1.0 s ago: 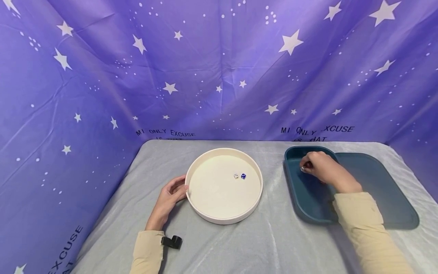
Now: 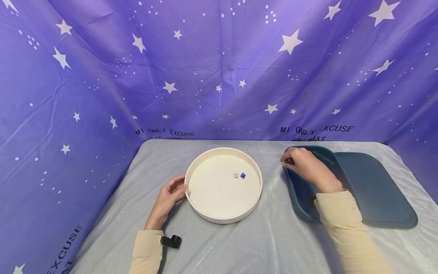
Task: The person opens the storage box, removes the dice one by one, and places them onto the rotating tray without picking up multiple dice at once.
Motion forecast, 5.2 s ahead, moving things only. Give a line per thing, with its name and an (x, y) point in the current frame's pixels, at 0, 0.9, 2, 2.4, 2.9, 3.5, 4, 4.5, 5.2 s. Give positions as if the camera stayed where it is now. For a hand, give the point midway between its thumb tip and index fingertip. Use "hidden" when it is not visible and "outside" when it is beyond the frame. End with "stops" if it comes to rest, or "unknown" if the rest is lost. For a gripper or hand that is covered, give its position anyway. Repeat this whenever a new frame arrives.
clear die: (283, 164) (261, 166) (243, 179) stops
right hand: (287, 165) (265, 168) (247, 179) (249, 177) (256, 173) (271, 168) (284, 164) (293, 164) (304, 163)

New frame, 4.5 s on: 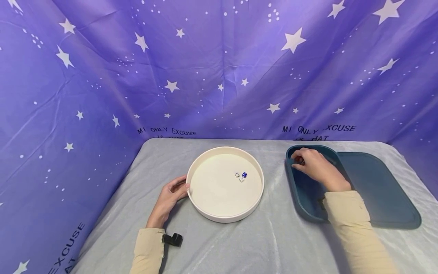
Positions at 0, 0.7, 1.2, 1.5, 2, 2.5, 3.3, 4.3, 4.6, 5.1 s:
clear die: (310, 161) (310, 161) (310, 161) (310, 161) (307, 166) (307, 169) (300, 163) (280, 158) (273, 157) (262, 161)
right hand: (295, 164) (306, 162) (309, 162) (311, 162) (311, 166) (310, 171) (304, 164) (283, 158) (276, 158) (265, 162)

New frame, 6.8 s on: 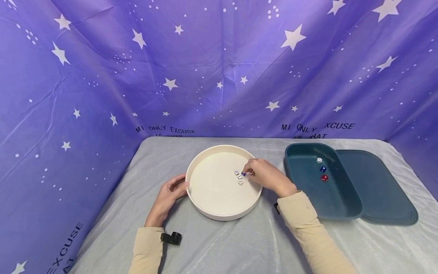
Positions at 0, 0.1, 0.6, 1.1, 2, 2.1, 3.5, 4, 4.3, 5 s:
red die: (324, 177) (324, 177) (324, 177) (324, 177) hidden hidden hidden hidden (321, 177) (316, 174)
right hand: (250, 175) (251, 175) (260, 170) (274, 168) (294, 168) (297, 168) (321, 175) (324, 177) (324, 180) (320, 177)

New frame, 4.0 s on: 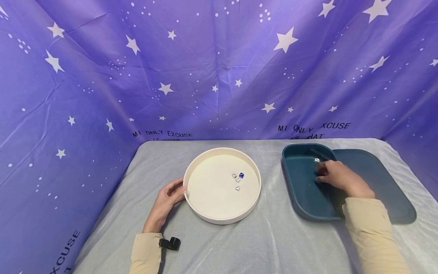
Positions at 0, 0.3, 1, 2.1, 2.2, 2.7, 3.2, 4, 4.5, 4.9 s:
red die: hidden (318, 177) (313, 174) (297, 163) (295, 163) (282, 162) (268, 164) (251, 173) (246, 176) (245, 182)
right hand: (321, 177) (321, 180) (317, 177) (299, 167) (296, 167) (283, 167) (269, 168) (251, 177) (247, 181) (248, 179)

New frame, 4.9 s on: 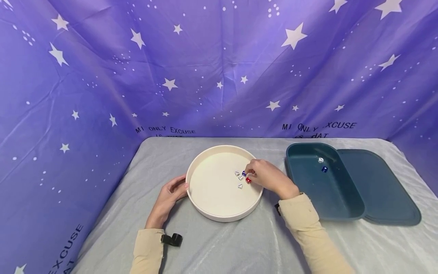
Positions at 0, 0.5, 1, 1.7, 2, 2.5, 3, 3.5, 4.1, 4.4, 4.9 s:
right hand: (251, 178) (256, 172) (263, 166) (280, 162) (288, 163) (300, 162) (312, 163) (318, 162) (319, 161) (319, 163) (315, 168)

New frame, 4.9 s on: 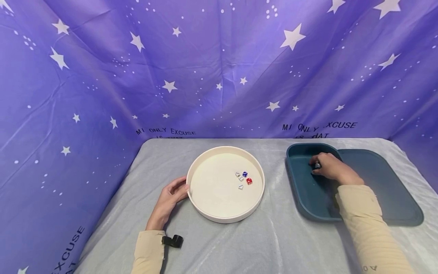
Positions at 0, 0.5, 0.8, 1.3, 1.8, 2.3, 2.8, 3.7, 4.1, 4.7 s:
clear die: (317, 165) (310, 169) (309, 168) (305, 165) (294, 162) (280, 162) (267, 167) (248, 181) (245, 184) (249, 190)
right hand: (315, 168) (315, 171) (313, 168) (308, 165) (297, 163) (284, 165) (271, 168) (253, 184) (249, 186) (256, 178)

